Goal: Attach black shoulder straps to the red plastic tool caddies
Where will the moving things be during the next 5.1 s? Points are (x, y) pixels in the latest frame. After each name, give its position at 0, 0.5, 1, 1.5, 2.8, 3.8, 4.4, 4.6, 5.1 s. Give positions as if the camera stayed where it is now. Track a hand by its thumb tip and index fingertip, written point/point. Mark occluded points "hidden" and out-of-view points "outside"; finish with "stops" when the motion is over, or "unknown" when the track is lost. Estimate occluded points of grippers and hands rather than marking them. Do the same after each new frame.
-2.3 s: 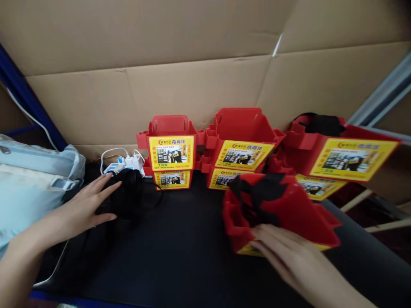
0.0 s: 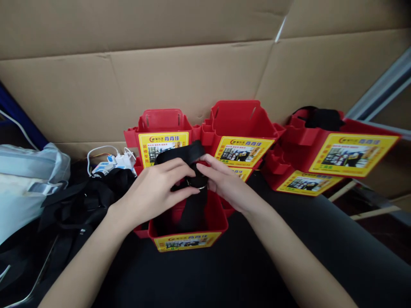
red plastic tool caddy with yellow label: (186, 219) (186, 219) (186, 219) (186, 219) (209, 216) (200, 221) (200, 227) (199, 223) (210, 226)
black shoulder strap: (191, 175) (191, 176) (191, 179) (181, 181) (224, 163) (196, 181) (191, 198) (173, 174) (193, 207)
left hand: (197, 189)/(197, 177) (181, 184)/(193, 180) (180, 172)/(182, 175) (164, 161)/(169, 153) (76, 178)/(88, 186) (140, 188)/(148, 184) (157, 168)/(162, 163) (131, 143)/(130, 137) (129, 169)/(130, 138)
right hand: (195, 167)/(191, 163) (192, 177)/(196, 170) (188, 180)/(189, 183) (189, 193)/(197, 200) (301, 120)/(305, 129) (212, 173)/(216, 177) (196, 182)/(188, 189) (193, 196)/(187, 189) (205, 214)/(191, 200)

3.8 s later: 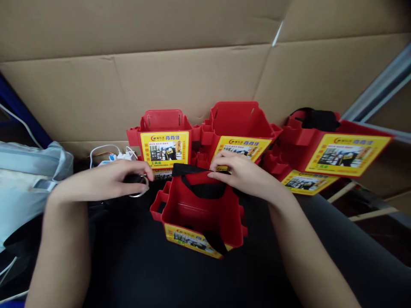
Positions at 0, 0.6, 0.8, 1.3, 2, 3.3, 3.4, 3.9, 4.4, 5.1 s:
red plastic tool caddy with yellow label: (199, 216) (199, 220) (199, 219) (209, 221) (201, 213) (187, 221) (191, 217) (191, 215) (187, 212) (180, 223)
black shoulder strap: (196, 180) (190, 196) (173, 172) (192, 205) (204, 201) (208, 243) (221, 233) (195, 222) (213, 215) (209, 230)
left hand: (143, 185)/(150, 181) (158, 166)/(163, 161) (134, 142)/(133, 136) (132, 166)/(133, 136) (171, 173)/(172, 174) (168, 184)/(167, 188) (166, 182)/(165, 187) (168, 184)/(164, 187) (167, 179)/(165, 181) (189, 186)/(184, 188)
right hand: (211, 171)/(215, 175) (196, 178)/(188, 185) (193, 192)/(187, 186) (204, 210)/(191, 197) (239, 184)/(217, 189) (241, 192)/(228, 203) (214, 182)/(196, 181) (166, 194)/(172, 191) (199, 191)/(194, 190) (215, 189)/(210, 190)

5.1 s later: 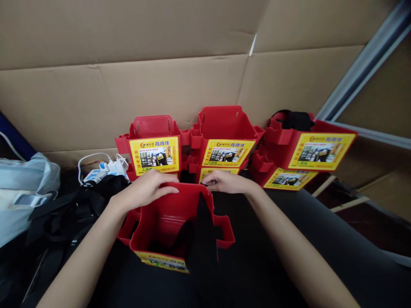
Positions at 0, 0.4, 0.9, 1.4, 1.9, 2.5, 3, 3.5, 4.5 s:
red plastic tool caddy with yellow label: (172, 228) (171, 230) (172, 230) (183, 232) (167, 231) (170, 231) (171, 238) (168, 234) (237, 194)
black shoulder strap: (202, 233) (180, 246) (176, 223) (189, 210) (179, 202) (191, 200) (224, 211) (240, 217) outside
left hand: (180, 190)/(175, 193) (176, 189)/(173, 192) (176, 190)/(172, 192) (179, 191)/(173, 195) (172, 189)/(169, 194) (173, 189)/(171, 192) (176, 193)/(169, 199) (171, 192)/(172, 190) (231, 206)/(224, 186)
right hand: (206, 191)/(202, 192) (203, 192)/(190, 189) (204, 193)/(196, 193) (231, 191)/(224, 191) (200, 193)/(194, 196) (208, 194)/(198, 190) (222, 193)/(210, 185) (238, 206)/(229, 194) outside/(309, 303)

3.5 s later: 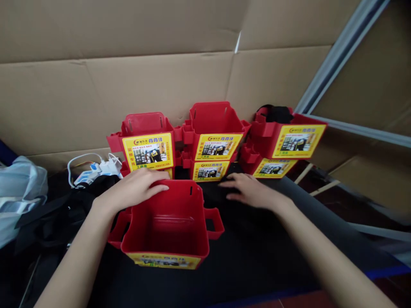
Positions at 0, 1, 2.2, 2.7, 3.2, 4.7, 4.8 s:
red plastic tool caddy with yellow label: (167, 226) (229, 183) (222, 176) stops
red plastic tool caddy with yellow label: (288, 135) (288, 135) (280, 132) (299, 129) (200, 191) (168, 211) (168, 211)
black shoulder strap: (232, 205) (314, 275) (87, 200) (81, 213) hidden hidden hidden
black shoulder strap: (277, 114) (277, 114) (277, 114) (277, 114) (277, 114) (170, 173) (170, 183)
left hand: (167, 186)/(168, 185) (223, 196)/(216, 178) (96, 203)/(91, 185) (140, 212)/(151, 204) (129, 214)/(139, 198) (171, 152)/(164, 138) (171, 161)/(164, 142)
right hand: (230, 195)/(221, 185) (319, 284)/(291, 269) (271, 139)/(285, 117) (365, 90)/(326, 125) (229, 224)/(214, 227) (172, 187)/(176, 196) (175, 175)/(178, 182)

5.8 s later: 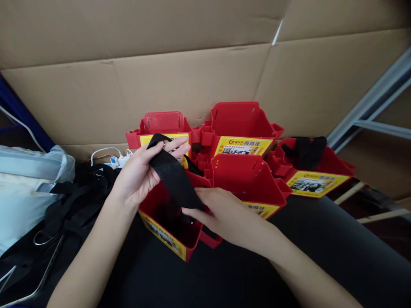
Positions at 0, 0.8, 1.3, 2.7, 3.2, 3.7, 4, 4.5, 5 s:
black shoulder strap: (175, 178) (211, 175) (211, 178) (203, 182) (215, 180) (221, 173) (221, 173) (222, 177) (204, 180)
left hand: (166, 140)/(175, 141) (196, 177)/(193, 169) (188, 179)/(194, 175) (140, 144)/(144, 141) (181, 167)/(187, 167) (208, 200)/(197, 191) (176, 209)/(174, 210) (206, 187)/(207, 170) (119, 161)/(125, 157)
right hand: (185, 211)/(187, 211) (203, 167)/(200, 165) (200, 173)/(196, 172) (208, 191)/(203, 199) (212, 178)/(204, 175) (218, 167)/(209, 163) (220, 162)/(219, 160) (213, 170)/(210, 166) (253, 221)/(247, 204)

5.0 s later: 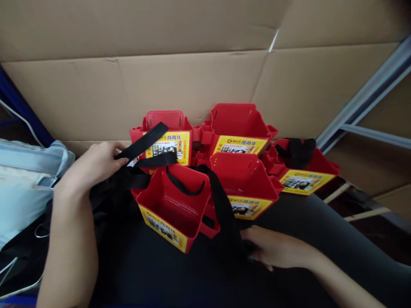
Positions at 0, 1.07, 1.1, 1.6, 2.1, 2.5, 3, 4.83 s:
red plastic tool caddy with yellow label: (175, 210) (176, 213) (176, 214) (177, 219) (181, 215) (178, 219) (170, 221) (170, 222)
black shoulder strap: (202, 178) (215, 206) (215, 206) (203, 218) (366, 181) (210, 226) (211, 195) (330, 187)
left hand: (122, 157)/(128, 154) (171, 237)/(160, 235) (172, 238)/(161, 235) (178, 240)/(167, 235) (178, 241)/(165, 239) (169, 242)/(163, 246) (166, 247)/(161, 250) (167, 250)/(155, 252)
right hand: (248, 213)/(243, 198) (290, 258)/(276, 254) (275, 245)/(256, 242) (166, 208)/(169, 213) (230, 157)/(210, 152) (205, 179)/(189, 179) (226, 169)/(218, 167) (397, 166)/(337, 163)

